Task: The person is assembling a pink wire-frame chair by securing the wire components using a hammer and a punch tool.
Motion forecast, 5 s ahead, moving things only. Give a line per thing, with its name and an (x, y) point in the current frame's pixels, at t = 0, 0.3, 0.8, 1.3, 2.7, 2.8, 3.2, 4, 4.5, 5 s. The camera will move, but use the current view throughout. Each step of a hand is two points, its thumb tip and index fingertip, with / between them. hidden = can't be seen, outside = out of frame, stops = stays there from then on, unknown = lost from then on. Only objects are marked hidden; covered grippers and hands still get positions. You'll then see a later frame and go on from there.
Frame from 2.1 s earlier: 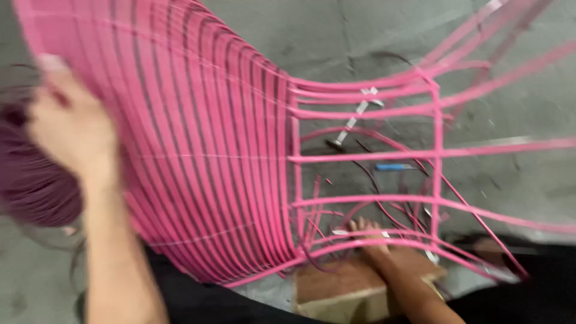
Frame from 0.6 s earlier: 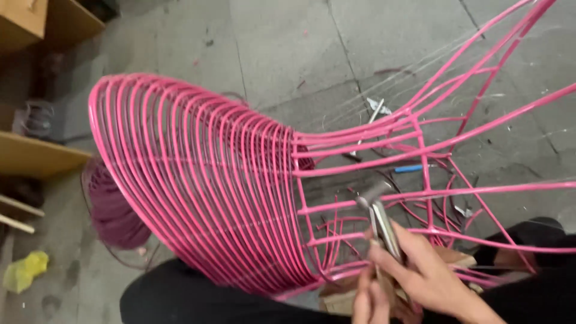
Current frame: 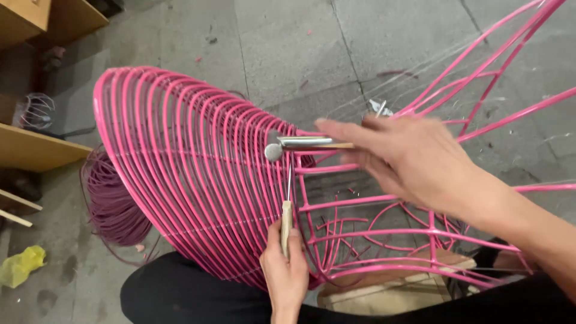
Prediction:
small steel hammer: (317, 145) (296, 158) (302, 174) (298, 183) (302, 180) (296, 174) (293, 179) (304, 177) (348, 163) (297, 284)
punch tool with cream handle: (287, 212) (295, 205) (294, 206) (293, 203) (294, 206) (292, 206) (295, 208) (301, 208) (291, 229) (303, 245)
left hand: (293, 229)/(291, 221) (303, 224)/(294, 207) (300, 221)/(297, 209) (297, 221)/(304, 214) (297, 221)/(312, 218) (295, 220)/(310, 218) (298, 223)/(313, 220) (305, 222)/(313, 211) (294, 247)/(303, 243) (309, 255)/(316, 258)
right hand: (344, 170)/(315, 128) (331, 174)/(306, 153) (349, 200)/(299, 168) (340, 200)/(294, 172) (350, 195)/(303, 173) (345, 192)/(304, 171) (341, 194)/(299, 175) (361, 207)/(316, 174) (377, 192)/(360, 165) (335, 309)/(317, 276)

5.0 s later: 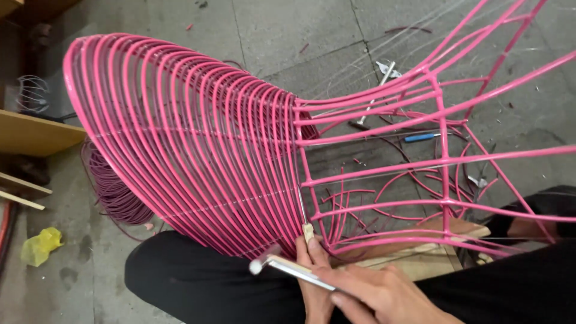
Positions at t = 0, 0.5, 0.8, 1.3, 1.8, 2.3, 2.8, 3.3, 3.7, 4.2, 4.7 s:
small steel hammer: (301, 274) (310, 261) (322, 259) (306, 268) (320, 243) (318, 264) (296, 255) (306, 244) (293, 281) (309, 244) (310, 265)
punch tool with cream handle: (308, 229) (308, 230) (307, 232) (305, 231) (302, 220) (306, 226) (300, 221) (301, 223) (297, 232) (297, 223) (302, 230)
left hand: (314, 239)/(321, 242) (316, 242)/(325, 244) (315, 244)/(324, 244) (315, 241)/(326, 245) (312, 243)/(325, 244) (307, 238)/(324, 241) (309, 239)/(322, 239) (306, 240)/(323, 248) (300, 243)/(320, 251) (305, 243)/(320, 250) (306, 242)/(321, 246)
right hand: (341, 297)/(321, 265) (337, 292)/(321, 267) (350, 282)/(336, 251) (341, 288)/(330, 263) (345, 280)/(329, 252) (346, 296)/(328, 256) (339, 282)/(310, 258) (340, 275)/(318, 245) (332, 306)/(316, 284) (336, 282)/(323, 260) (342, 290)/(323, 266)

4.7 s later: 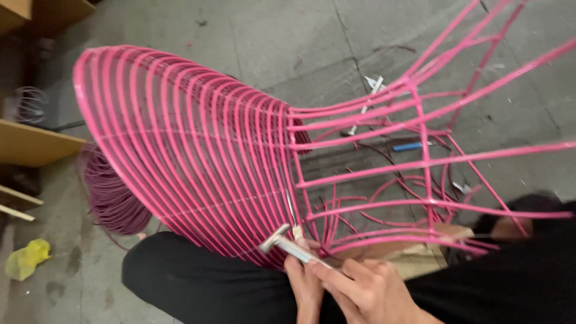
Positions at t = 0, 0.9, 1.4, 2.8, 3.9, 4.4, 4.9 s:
small steel hammer: (304, 257) (309, 247) (308, 236) (285, 264) (309, 228) (330, 208) (297, 234)
punch tool with cream handle: (297, 229) (303, 227) (305, 223) (299, 228) (301, 212) (299, 222) (296, 221)
right hand: (334, 280)/(316, 257) (332, 272)/(321, 251) (335, 265)/(324, 243) (319, 291)/(308, 273) (330, 252)/(320, 237) (357, 242)/(343, 227) (334, 259)/(298, 234)

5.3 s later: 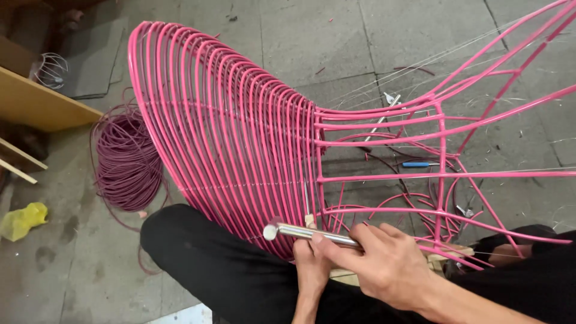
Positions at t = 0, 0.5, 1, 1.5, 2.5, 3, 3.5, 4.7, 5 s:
small steel hammer: (311, 235) (319, 178) (308, 206) (310, 171) (318, 180) (312, 220) (320, 211) (320, 184) (305, 191)
left hand: (314, 229)/(325, 238) (314, 230)/(327, 232) (312, 228)/(328, 237) (311, 227)/(324, 236) (308, 228)/(324, 242) (308, 228)/(324, 241) (307, 228)/(322, 242) (301, 228)/(318, 231) (298, 227)/(317, 234)
right hand: (354, 256)/(322, 237) (347, 200)/(321, 166) (356, 207)/(310, 198) (367, 184)/(320, 167) (360, 200)/(330, 178) (355, 245)/(323, 217) (362, 236)/(325, 208) (352, 203)/(330, 178) (338, 191)/(307, 179)

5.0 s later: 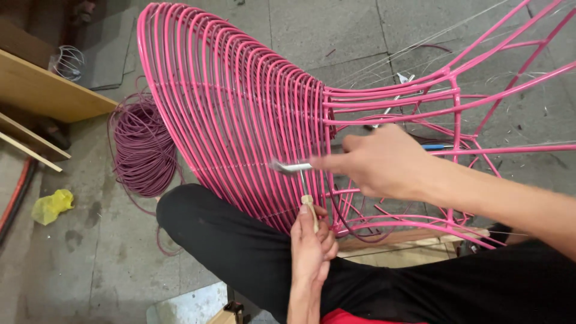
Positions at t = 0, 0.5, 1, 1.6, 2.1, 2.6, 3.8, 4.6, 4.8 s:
small steel hammer: (306, 167) (301, 147) (301, 175) (297, 148) (299, 134) (273, 153) (307, 170) (298, 168) (283, 146)
right hand: (340, 166)/(308, 155) (349, 162)/(306, 152) (344, 173)/(305, 169) (338, 149)/(302, 142) (336, 140)/(308, 128) (333, 155)/(301, 149) (365, 156)/(317, 154) (361, 165)/(310, 156) (337, 148)/(299, 138)

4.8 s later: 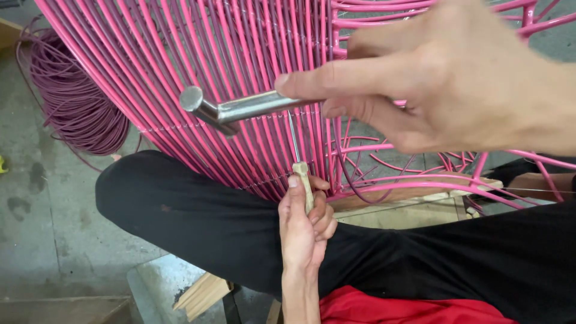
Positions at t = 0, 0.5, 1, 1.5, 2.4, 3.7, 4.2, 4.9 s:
small steel hammer: (265, 103) (305, 133) (274, 84) (270, 103) (291, 134) (276, 104) (286, 97) (277, 147)
punch tool with cream handle: (301, 170) (297, 170) (289, 170) (292, 171) (289, 172) (280, 173) (275, 174) (280, 171)
left hand: (290, 179)/(323, 187) (290, 179)/(321, 192) (285, 181)/(314, 192) (287, 180)/(316, 194) (285, 180)/(313, 194) (277, 182)/(306, 194) (274, 185)/(301, 195) (276, 180)/(305, 190)
right hand: (352, 103)/(291, 87) (386, 130)/(309, 116) (345, 99)/(311, 59) (351, 102)/(297, 81) (364, 141)/(306, 127) (336, 124)/(304, 88) (368, 110)/(321, 82) (336, 165)/(294, 144)

